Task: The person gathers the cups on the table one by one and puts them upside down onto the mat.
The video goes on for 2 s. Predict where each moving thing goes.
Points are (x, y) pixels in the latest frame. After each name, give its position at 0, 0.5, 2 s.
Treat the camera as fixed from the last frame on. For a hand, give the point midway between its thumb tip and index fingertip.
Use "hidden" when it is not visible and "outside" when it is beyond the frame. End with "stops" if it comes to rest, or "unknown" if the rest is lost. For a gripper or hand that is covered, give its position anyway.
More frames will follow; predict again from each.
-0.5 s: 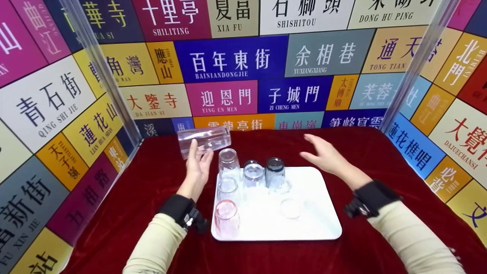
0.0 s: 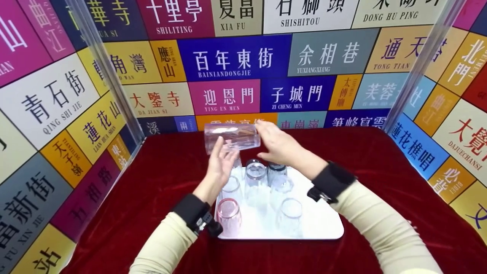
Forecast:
tall clear glass tumbler: (232, 137) (238, 141) (304, 160)
left hand: (228, 137) (234, 140) (190, 159)
right hand: (262, 137) (258, 137) (313, 149)

